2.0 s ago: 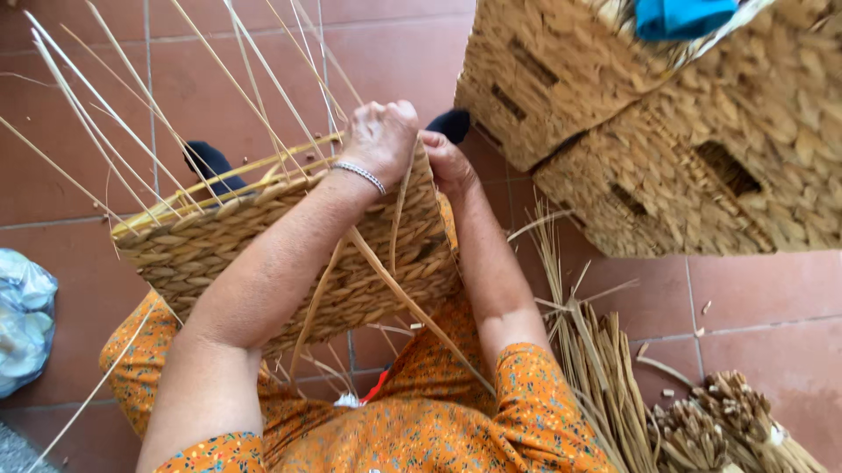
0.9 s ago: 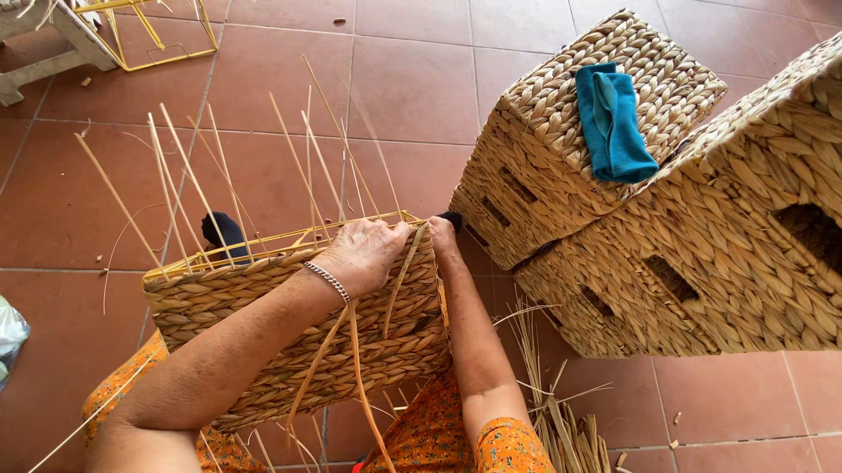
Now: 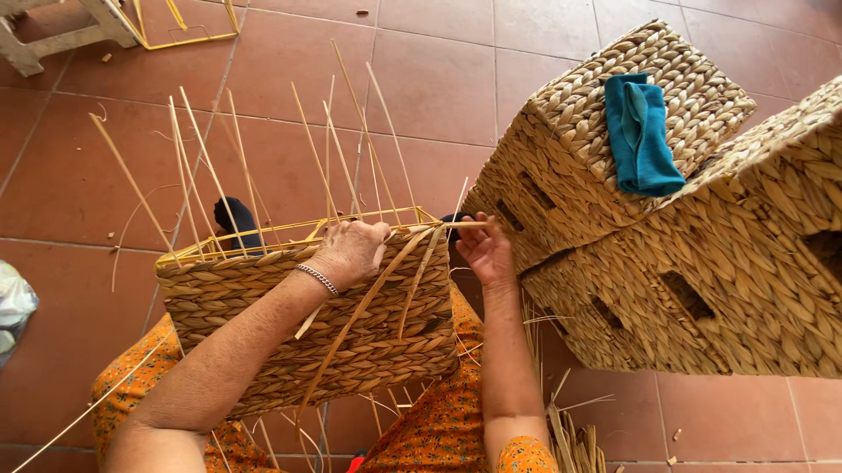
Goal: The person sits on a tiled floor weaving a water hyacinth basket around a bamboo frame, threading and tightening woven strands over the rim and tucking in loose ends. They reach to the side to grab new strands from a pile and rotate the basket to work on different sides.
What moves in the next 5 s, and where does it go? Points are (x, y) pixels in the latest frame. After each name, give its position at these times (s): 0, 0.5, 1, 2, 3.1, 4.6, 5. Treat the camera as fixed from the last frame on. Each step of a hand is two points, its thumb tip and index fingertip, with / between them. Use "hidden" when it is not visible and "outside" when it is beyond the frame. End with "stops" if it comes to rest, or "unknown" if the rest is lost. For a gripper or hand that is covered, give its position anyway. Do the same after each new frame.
unfinished woven basket with yellow frame: (313, 319) (313, 317) (316, 315) (320, 309) (324, 301) (322, 313) (320, 311)
long water hyacinth strand: (466, 225) (484, 223) (517, 218) (526, 270) (504, 292) (296, 277) (306, 279)
second long water hyacinth strand: (355, 315) (350, 321) (364, 320) (383, 315) (339, 272) (259, 267) (248, 250)
left hand: (375, 244)/(373, 243) (402, 241)/(407, 236) (416, 234)/(422, 224) (404, 236)/(414, 223) (406, 239)/(411, 228) (394, 265)/(381, 217) (380, 268)/(382, 224)
right hand: (489, 213)/(477, 212) (482, 211)/(473, 209) (470, 216)/(468, 196) (482, 201)/(474, 197) (472, 209)/(471, 195) (439, 227)/(438, 220) (434, 226)/(439, 220)

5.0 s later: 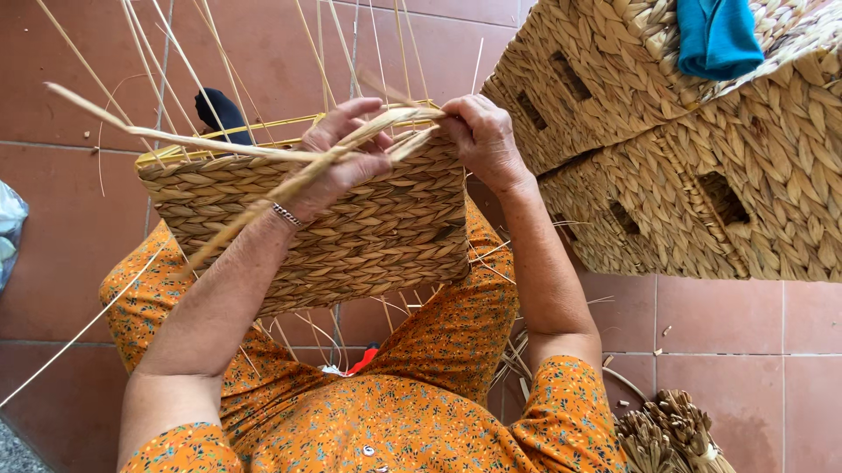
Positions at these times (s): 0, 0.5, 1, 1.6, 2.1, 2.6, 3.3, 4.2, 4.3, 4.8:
long water hyacinth strand: (296, 181) (421, 188) (423, 193) (328, 62) (262, 193) (384, 161) (345, 223) (355, 234) (314, 177) (258, 183)
second long water hyacinth strand: (224, 147) (360, 254) (367, 244) (373, 237) (384, 228) (372, 240) (232, 93) (261, 66) (237, 104) (363, 233)
left hand: (379, 168)/(379, 116) (407, 151)/(422, 137) (450, 156)/(432, 151) (368, 129)/(322, 55) (381, 158)/(377, 150) (401, 188)/(420, 164) (395, 112)/(376, 66) (397, 129)/(404, 132) (408, 157)/(414, 152) (380, 149)/(378, 142)
right hand: (440, 118)/(446, 110) (450, 114)/(450, 109) (448, 114)/(447, 108) (431, 138)/(434, 126) (441, 108)/(451, 112) (434, 103)/(428, 105) (425, 122)/(427, 110) (423, 109)/(430, 105) (422, 113)/(430, 112) (423, 118)/(431, 121)

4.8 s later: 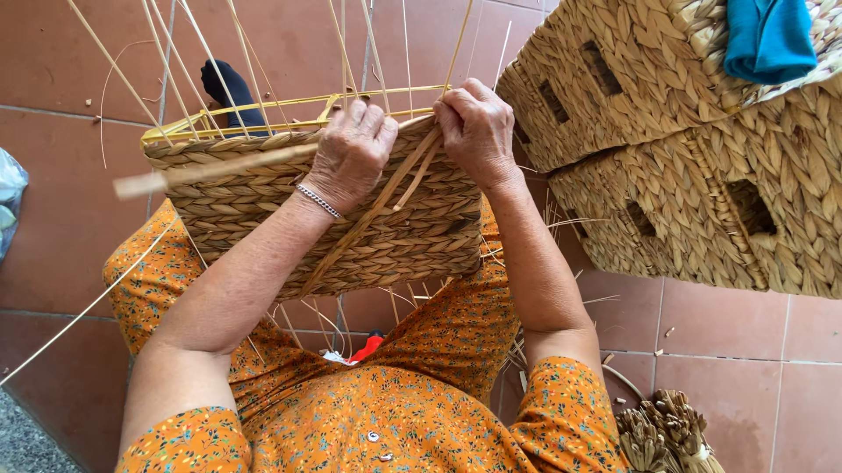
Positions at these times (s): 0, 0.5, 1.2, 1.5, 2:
long water hyacinth strand: (257, 162) (278, 190) (266, 187) (232, 233) (364, 158)
second long water hyacinth strand: (366, 221) (417, 175) (298, 22) (244, 26) (265, 107)
left hand: (387, 131)/(385, 124) (419, 193)/(398, 167) (405, 114)/(402, 113) (415, 82)/(406, 80) (410, 143)/(411, 121)
right hand: (435, 100)/(444, 104) (431, 105)/(423, 102) (428, 91)/(435, 88) (431, 95)/(436, 87) (414, 101)/(416, 101)

